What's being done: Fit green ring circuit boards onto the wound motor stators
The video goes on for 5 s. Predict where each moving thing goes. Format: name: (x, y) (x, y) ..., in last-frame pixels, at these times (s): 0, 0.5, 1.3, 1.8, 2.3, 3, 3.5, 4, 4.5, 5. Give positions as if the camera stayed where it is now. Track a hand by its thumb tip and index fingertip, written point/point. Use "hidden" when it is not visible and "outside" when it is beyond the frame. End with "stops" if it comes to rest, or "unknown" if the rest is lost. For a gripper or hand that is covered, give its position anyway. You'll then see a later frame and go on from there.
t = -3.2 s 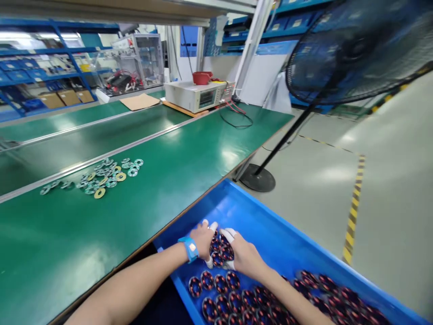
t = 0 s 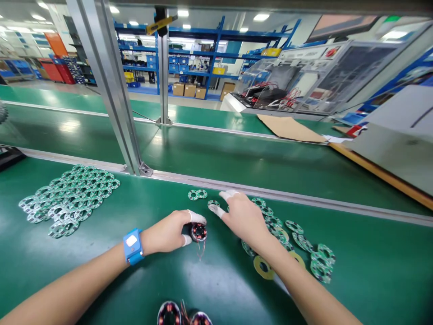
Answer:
wound motor stator: (198, 232) (198, 232) (197, 234) (197, 233) (197, 231) (202, 235) (204, 235) (211, 237) (214, 238) (213, 249)
green ring circuit board: (214, 205) (205, 211) (201, 231) (201, 230) (201, 230) (206, 233) (207, 233) (211, 233) (214, 235) (217, 248)
left hand: (189, 237)/(208, 226) (197, 210)/(195, 222) (205, 245)/(193, 231) (207, 245)/(192, 232) (198, 243)/(190, 233) (203, 241)/(191, 237) (201, 243)/(195, 231) (198, 246)/(195, 251) (200, 249)/(195, 251) (200, 236)/(202, 219)
right hand: (214, 207)/(218, 201) (204, 215)/(197, 203) (203, 239)/(197, 222) (209, 236)/(201, 221) (200, 239)/(196, 222) (199, 244)/(199, 235) (203, 245)/(198, 219) (210, 244)/(199, 225) (208, 243)/(197, 225) (230, 274)/(215, 278)

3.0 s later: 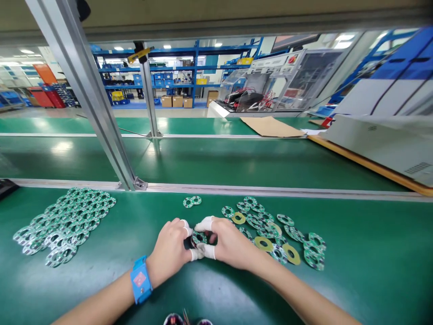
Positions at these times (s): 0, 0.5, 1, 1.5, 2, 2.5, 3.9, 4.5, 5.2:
wound motor stator: (196, 240) (198, 239) (203, 239) (208, 241) (208, 257) (77, 172) stops
wound motor stator: (204, 322) (204, 322) (204, 322) (204, 322) (204, 322) (194, 259) (191, 234) stops
green ring circuit board: (199, 237) (200, 238) (203, 236) (207, 238) (209, 254) (86, 170) stops
green ring circuit board: (188, 202) (188, 202) (188, 202) (188, 202) (188, 202) (188, 202) (190, 203) (199, 221) (195, 231)
left hand: (201, 246)/(190, 244) (199, 249)/(192, 238) (196, 252)/(194, 258) (197, 254)/(194, 258) (197, 242)/(198, 225) (173, 208)/(181, 186) (179, 210)/(181, 202) (191, 216)/(191, 227) (197, 243)/(185, 234)
right hand: (196, 250)/(196, 240) (200, 250)/(194, 225) (208, 248)/(195, 231) (206, 248)/(194, 231) (228, 275)/(214, 281) (204, 277)/(188, 256) (189, 204)/(187, 201) (199, 228)/(199, 212) (198, 236)/(191, 221)

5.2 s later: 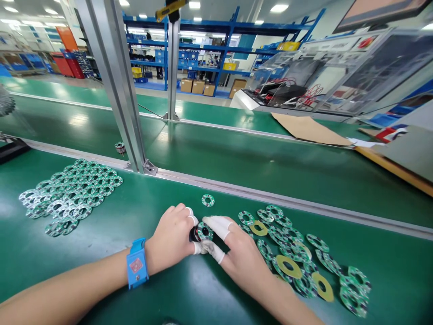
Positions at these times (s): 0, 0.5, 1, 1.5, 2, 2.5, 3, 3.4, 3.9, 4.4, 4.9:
wound motor stator: (200, 235) (199, 235) (199, 233) (199, 239) (199, 240) (198, 241) (201, 242) (203, 245) (206, 244) (196, 248) (193, 243)
green ring circuit board: (205, 232) (203, 232) (202, 231) (201, 238) (204, 239) (201, 239) (204, 240) (203, 243) (206, 241) (197, 247) (195, 243)
left hand: (205, 246)/(192, 232) (207, 243)/(192, 233) (202, 246)/(193, 233) (196, 257)/(192, 231) (198, 250)/(194, 245) (197, 250)/(191, 247) (195, 249)/(193, 245) (190, 247)/(200, 245) (201, 259)/(199, 259) (210, 264)/(208, 236) (207, 238)/(202, 227)
right hand: (208, 239)/(201, 220) (206, 239)/(199, 222) (206, 238)/(200, 221) (200, 245)/(194, 228) (200, 246)/(195, 228) (198, 243)/(193, 229) (199, 248)/(197, 229) (207, 251)/(198, 226) (206, 248)/(200, 227) (217, 231)/(214, 232) (212, 239)/(210, 245)

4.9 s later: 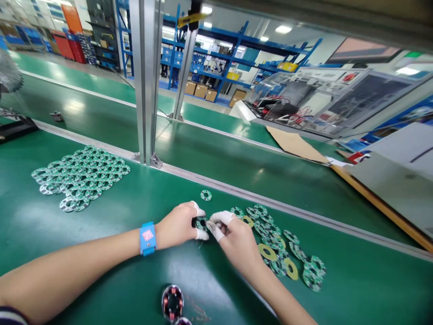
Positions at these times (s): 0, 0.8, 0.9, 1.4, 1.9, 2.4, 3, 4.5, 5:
wound motor stator: (200, 224) (113, 126) stops
wound motor stator: (173, 302) (196, 224) (196, 224) (195, 220) (201, 222) (199, 221) (199, 222) (201, 220) (210, 222)
green ring circuit board: (202, 223) (111, 122) stops
green ring circuit board: (206, 195) (206, 195) (206, 195) (206, 195) (204, 196) (217, 214) (204, 221) (204, 219) (210, 221)
left hand: (207, 225)/(203, 215) (185, 232)/(206, 210) (191, 236)/(210, 210) (190, 230)/(204, 219) (194, 200)/(198, 200) (206, 237)/(200, 219) (206, 232)/(193, 221) (201, 232)/(192, 222) (200, 233)/(200, 214)
right hand: (212, 225)/(210, 230) (202, 235)/(194, 216) (201, 235)/(196, 212) (202, 250)/(198, 248) (208, 197)/(204, 191) (211, 220)/(210, 210) (205, 227)/(202, 212) (203, 227)/(200, 213) (202, 232)/(199, 210)

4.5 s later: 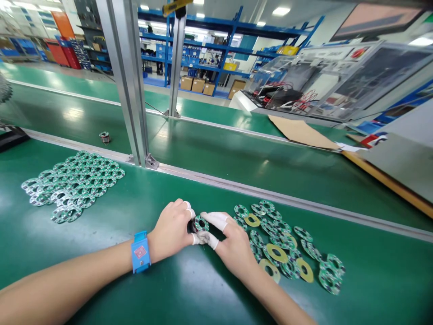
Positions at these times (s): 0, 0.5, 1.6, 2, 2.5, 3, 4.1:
wound motor stator: (198, 226) (207, 231) (181, 152) (116, 132) stops
wound motor stator: hidden hidden outside (226, 242) (217, 241) (209, 232) (210, 231)
green ring circuit board: (201, 224) (209, 230) (181, 149) (116, 127) stops
green ring circuit board: hidden (244, 212) (244, 212) (244, 212) (244, 212) (244, 212) (223, 215)
left hand: (202, 235)/(191, 225) (199, 238)/(199, 216) (185, 153)/(184, 145) (210, 256)/(225, 212) (205, 255)/(218, 214) (204, 240)/(209, 232) (214, 245)/(201, 227)
right hand: (203, 230)/(200, 215) (201, 237)/(197, 212) (244, 318)/(222, 297) (222, 249)/(210, 222) (207, 252)/(209, 230) (211, 262)/(201, 263) (219, 223)/(215, 210)

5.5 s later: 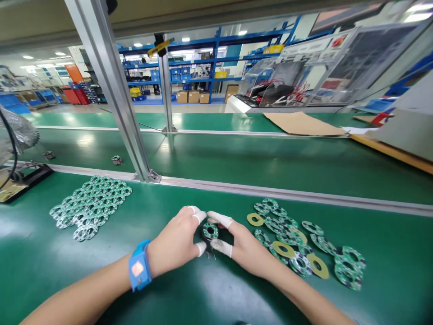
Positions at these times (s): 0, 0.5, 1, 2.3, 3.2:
wound motor stator: (209, 233) (214, 232) (179, 163) (155, 164) hidden
wound motor stator: outside outside (233, 305) (209, 232) (209, 233)
green ring circuit board: (210, 231) (214, 229) (179, 159) (155, 161) hidden
green ring circuit board: (244, 224) (244, 224) (244, 224) (242, 235) (217, 225)
left hand: (205, 245)/(209, 223) (207, 245)/(206, 248) (186, 167)/(184, 165) (197, 237)/(216, 216) (215, 249)/(204, 232)
right hand: (212, 239)/(206, 217) (224, 237)/(211, 219) (245, 319)/(229, 316) (258, 237)/(240, 239) (219, 232)/(214, 220)

